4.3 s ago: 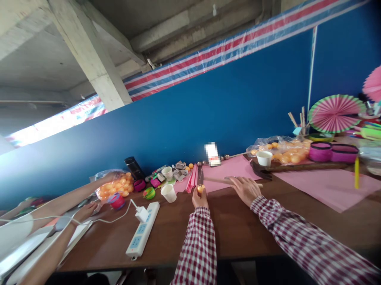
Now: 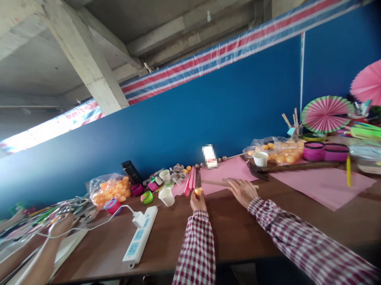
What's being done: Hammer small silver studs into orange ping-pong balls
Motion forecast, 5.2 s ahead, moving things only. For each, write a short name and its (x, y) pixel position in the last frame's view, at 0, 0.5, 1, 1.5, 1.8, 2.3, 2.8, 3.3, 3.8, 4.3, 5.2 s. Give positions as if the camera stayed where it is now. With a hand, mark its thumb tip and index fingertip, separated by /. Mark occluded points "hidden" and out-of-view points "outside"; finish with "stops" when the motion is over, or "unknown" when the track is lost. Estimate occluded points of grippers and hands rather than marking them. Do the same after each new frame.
orange ping-pong ball with studs: (199, 192) (199, 193) (199, 193) (199, 192) (199, 192) (200, 191) (201, 192) (208, 190) (219, 188) stops
small wooden-handled hammer: (224, 184) (225, 185) (226, 182) (250, 177) (252, 177) stops
left hand: (202, 190)/(198, 189) (203, 193)/(197, 188) (204, 193)/(197, 188) (203, 192)/(197, 188) (203, 192)/(197, 187) (205, 191)/(198, 187) (205, 191)/(199, 187) (213, 191)/(206, 184) (224, 189)/(218, 183) stops
right hand: (230, 186)/(227, 180) (229, 187)/(226, 181) (232, 184)/(230, 178) (252, 177)/(253, 177) (257, 175)/(254, 176) (237, 181)/(234, 181) (235, 182)/(233, 182) (238, 178)/(235, 177) (242, 175)/(238, 174) (234, 181)/(232, 182) (227, 183)/(227, 184)

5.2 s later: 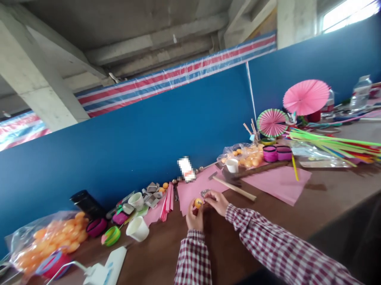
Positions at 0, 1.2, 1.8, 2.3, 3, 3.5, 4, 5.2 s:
right hand: (205, 198)/(205, 198) (203, 202)/(204, 204) (203, 202)/(204, 205) (203, 204)/(204, 205) (205, 204)/(207, 206) (204, 206)/(203, 201) (205, 206)/(203, 202) (213, 189)/(214, 192)

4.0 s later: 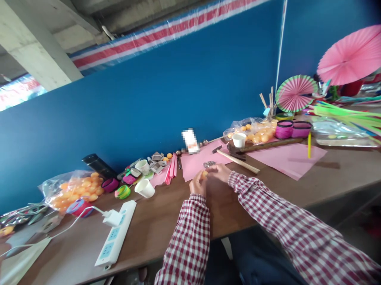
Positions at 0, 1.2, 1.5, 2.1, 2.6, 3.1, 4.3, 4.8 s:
left hand: (207, 178)/(203, 169) (203, 175)/(197, 168) (202, 175)/(197, 168) (203, 174)/(197, 169) (201, 173)/(197, 169) (197, 173)/(196, 169) (200, 174)/(194, 168) (201, 174)/(196, 167)
right hand: (206, 174)/(205, 171) (216, 161)/(216, 164) (217, 160)/(217, 162) (218, 160)/(218, 161) (213, 161)/(213, 163) (204, 170)/(204, 171) (202, 173)/(202, 173) (202, 173)/(202, 174)

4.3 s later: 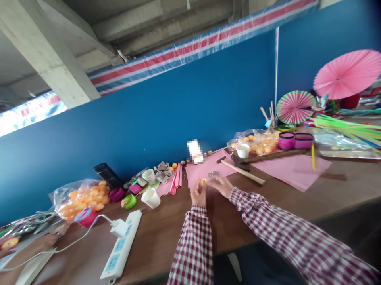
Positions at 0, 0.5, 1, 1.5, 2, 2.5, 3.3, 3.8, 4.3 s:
right hand: (208, 183)/(208, 184) (208, 183)/(208, 184) (208, 183)/(207, 184) (208, 183)/(207, 184) (208, 183)/(207, 184) (208, 183)/(208, 184) (208, 183)/(209, 181) (209, 184)/(210, 182) (231, 171)/(230, 170)

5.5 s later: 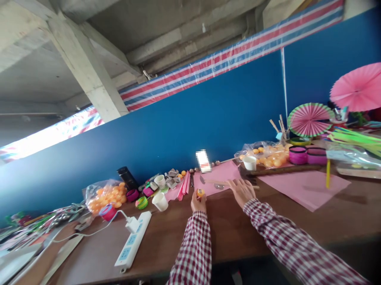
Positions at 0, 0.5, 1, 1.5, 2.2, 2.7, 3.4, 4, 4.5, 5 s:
right hand: (233, 185)/(228, 181) (225, 189)/(223, 183) stops

